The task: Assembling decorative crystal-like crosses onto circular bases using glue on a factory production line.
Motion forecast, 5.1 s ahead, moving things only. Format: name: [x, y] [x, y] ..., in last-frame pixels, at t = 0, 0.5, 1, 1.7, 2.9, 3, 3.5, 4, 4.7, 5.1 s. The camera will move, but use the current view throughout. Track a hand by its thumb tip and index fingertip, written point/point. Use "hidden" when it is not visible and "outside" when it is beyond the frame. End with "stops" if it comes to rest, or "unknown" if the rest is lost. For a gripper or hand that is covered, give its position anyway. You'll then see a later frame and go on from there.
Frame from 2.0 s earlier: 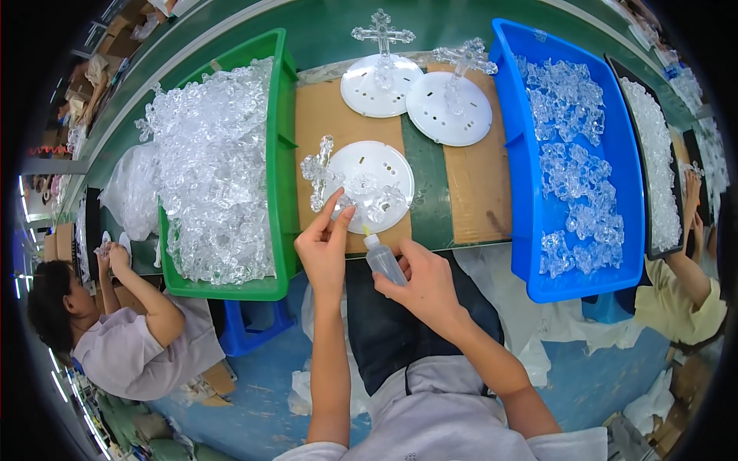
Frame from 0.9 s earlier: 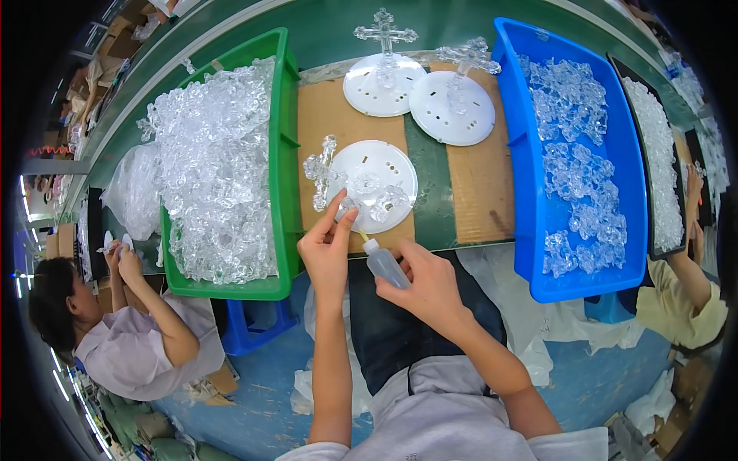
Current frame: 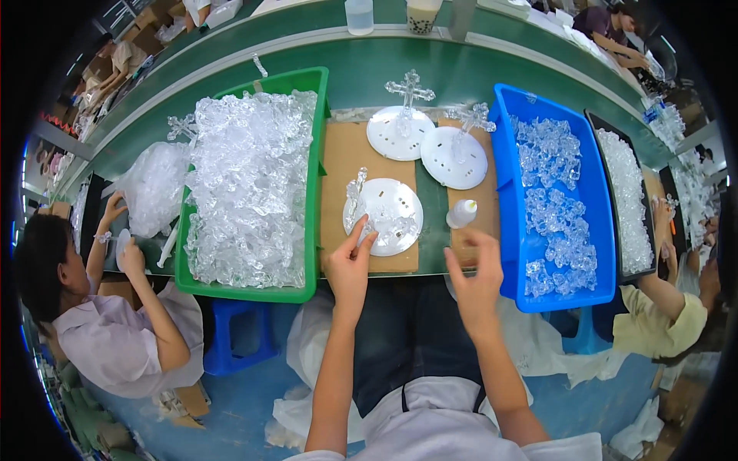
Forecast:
clear cross on white round base: [382, 214] [385, 208] [376, 207] [485, 60] stops
clear cross on white round base: [259, 66] [259, 66] [259, 66] [259, 66] [259, 66] [259, 66] [361, 218] [385, 226] [377, 222] [377, 222]
clear crystal figurine: hidden hidden hidden hidden [214, 252] [229, 260] [421, 239] [409, 238] [370, 246] [377, 253]
left hand: [371, 236]/[362, 217] [378, 233]/[369, 214] [361, 267]/[348, 251] [359, 279]/[347, 263] [217, 247]/[214, 234] [232, 256]/[231, 241] [374, 270]/[367, 248] [391, 288]/[393, 264] [405, 292]/[399, 268] [395, 288]/[390, 260]
right hand: [446, 251]/[462, 227] [414, 223]/[415, 218] [392, 184]/[382, 182] [369, 37]/[377, 30] [390, 210]/[353, 177] [367, 258]/[325, 221] [422, 244]/[419, 231] [413, 239]/[411, 234] [377, 249]/[395, 244] [379, 261]/[393, 243]

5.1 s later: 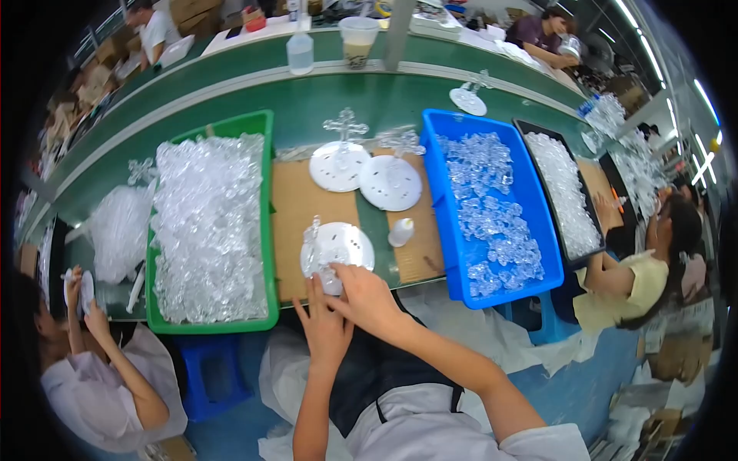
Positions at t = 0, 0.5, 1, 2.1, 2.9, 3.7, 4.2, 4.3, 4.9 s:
small glue squeeze bottle: [401, 233] [401, 233] [401, 233] [401, 233] [401, 233] [401, 233] [401, 233] [401, 233] [371, 311]
clear crystal figurine: [329, 278] [315, 264] stops
small clear crystal ornament: hidden [471, 225] [464, 261] [336, 273] [334, 274] [337, 273] [343, 267] stops
left hand: [352, 312]/[343, 285] [327, 299]/[326, 277] [327, 305]/[328, 284] [330, 301]/[323, 286] [331, 300]/[322, 286] [335, 301]/[327, 285] [332, 290]/[326, 272] stops
right hand: [332, 287]/[343, 268] [463, 236]/[470, 223] [467, 261]/[465, 248] [339, 263]/[354, 262] [333, 264]/[352, 261] [338, 263]/[355, 262] [390, 255]/[418, 237] [393, 245]/[422, 223] [367, 325]/[376, 308]

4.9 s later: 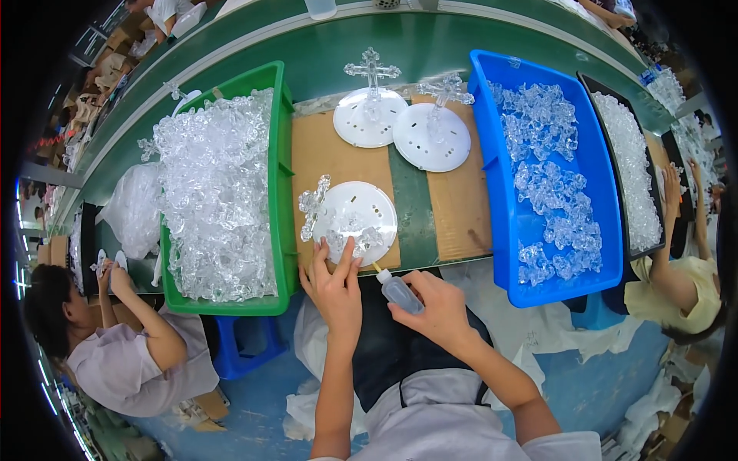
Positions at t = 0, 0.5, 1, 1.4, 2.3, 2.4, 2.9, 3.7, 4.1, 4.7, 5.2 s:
small glue squeeze bottle: [399, 293] [396, 288] [400, 284] [403, 287] [368, 295] [365, 291] [379, 299] [418, 212] stops
clear cross on white round base: [351, 219] [351, 219] [351, 219] [351, 219] [351, 219] [351, 219] [351, 219] [351, 219] [327, 192] [379, 20] [340, 94]
clear crystal figurine: [334, 243] [334, 243] [334, 243] [334, 243] [333, 240] [333, 240] [336, 240] [353, 228] [353, 228] [353, 228] [360, 196]
right hand: [395, 305]/[407, 286] [393, 299]/[407, 282] [397, 294]/[411, 282] [400, 297]/[411, 278] [362, 307]/[377, 290] [359, 304]/[375, 289] [375, 307]/[389, 287] [443, 257]/[443, 214] [341, 157]/[326, 161] outside [388, 20]/[368, 13]

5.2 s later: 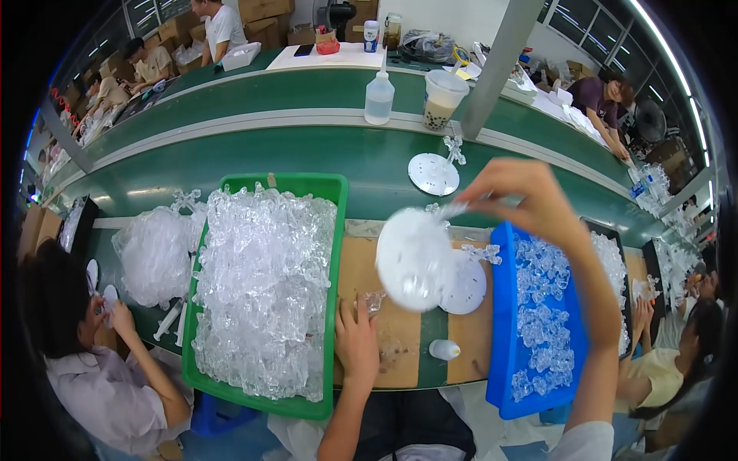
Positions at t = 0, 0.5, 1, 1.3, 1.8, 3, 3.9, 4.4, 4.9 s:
clear cross on white round base: [417, 254] [375, 299] [375, 299] [375, 299] [375, 299] [370, 302] [381, 341] stops
clear cross on white round base: [435, 172] [435, 172] [483, 156] [562, 246] [538, 291] stops
clear crystal figurine: [371, 302] [373, 400] [373, 387] [371, 367] [372, 361] [412, 392] [406, 338] [403, 332] [418, 328]
left hand: [371, 318]/[356, 294] [374, 415]/[359, 397] [382, 395]/[373, 375] [369, 385]/[372, 362] [375, 397]/[378, 365] [380, 352]/[357, 329] [391, 391]/[377, 369] stops
right hand: [478, 206]/[467, 196] [398, 272]/[380, 251] [509, 141]/[513, 133] [590, 224]/[590, 211] [565, 307]/[571, 274] [411, 411]/[414, 398] [394, 369]/[407, 356] [377, 360]/[389, 347] [383, 359]/[397, 354]

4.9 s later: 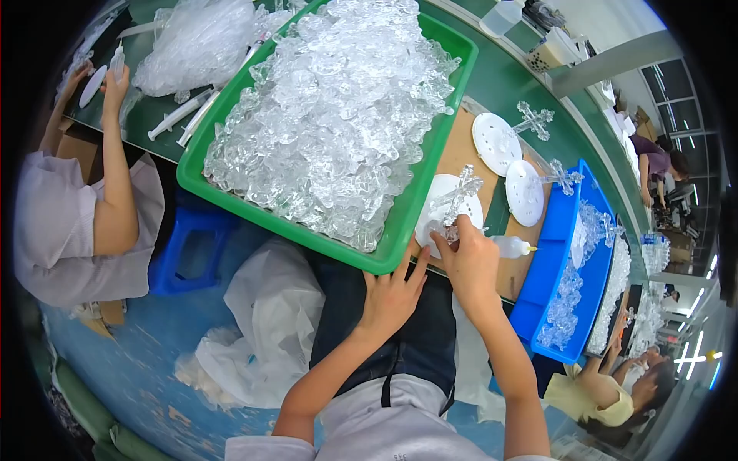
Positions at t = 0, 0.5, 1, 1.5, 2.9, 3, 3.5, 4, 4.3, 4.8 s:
small glue squeeze bottle: [512, 247] [512, 247] [512, 247] [512, 247] [417, 293] [417, 292] [419, 290] [475, 280] [501, 233] [506, 235]
clear crystal figurine: [444, 230] [444, 228] [445, 228] [443, 230] [415, 231] [418, 230] [420, 229] [418, 228] [422, 226] hidden
left hand: [420, 279]/[425, 248] [426, 277]/[429, 247] [421, 275]/[422, 239] [425, 274]/[433, 241] [414, 234]/[414, 222] [417, 233]/[417, 221] [420, 232]/[419, 218] [418, 234]/[419, 221] [422, 233]/[423, 218] [406, 288]/[411, 261]
right hand: [434, 235]/[454, 234] [436, 234]/[457, 235] [436, 232]/[457, 232] [443, 237]/[456, 222] [410, 301]/[426, 290] [410, 300]/[426, 290] [413, 298]/[428, 287] [467, 288]/[486, 273] [494, 239]/[516, 232] [492, 233]/[495, 198]

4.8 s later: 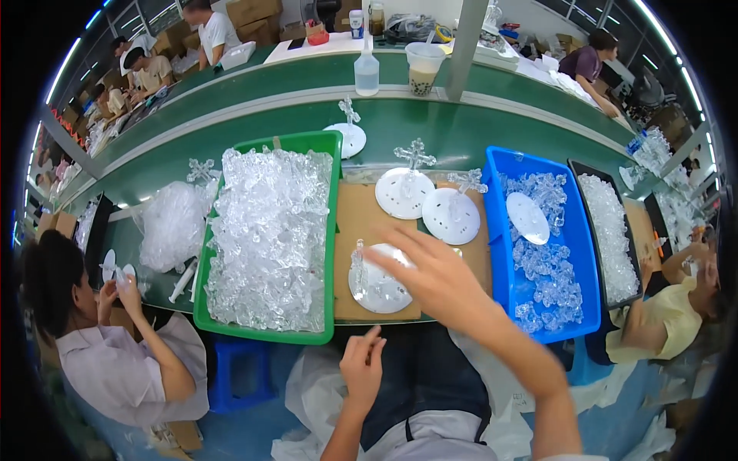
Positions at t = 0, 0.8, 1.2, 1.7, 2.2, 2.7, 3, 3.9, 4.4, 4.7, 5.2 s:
clear cross on white round base: [379, 277] [432, 95] [514, 146] stops
clear cross on white round base: [346, 137] [346, 137] [346, 137] [394, 161] [378, 266] stops
clear crystal figurine: hidden hidden hidden hidden [258, 281] [383, 307] [418, 289] [417, 322] [390, 301] [397, 294] [397, 293]
left hand: [382, 343]/[372, 322] [399, 324]/[385, 297] [397, 348]/[381, 318] [276, 287]/[250, 274] [270, 280]/[260, 271] [357, 304]/[355, 302] [385, 299]/[379, 281] [406, 339]/[402, 319] [383, 335]/[387, 317] stops
right hand: [402, 277]/[376, 256] [458, 73]/[455, 64] [415, 112]/[424, 101] [427, 134]/[413, 120] [425, 236]/[393, 198] [374, 332]/[376, 291] [426, 291]/[417, 283] [414, 327]/[418, 312] [383, 308]/[399, 301] [390, 299]/[405, 295] [392, 296]/[404, 289]

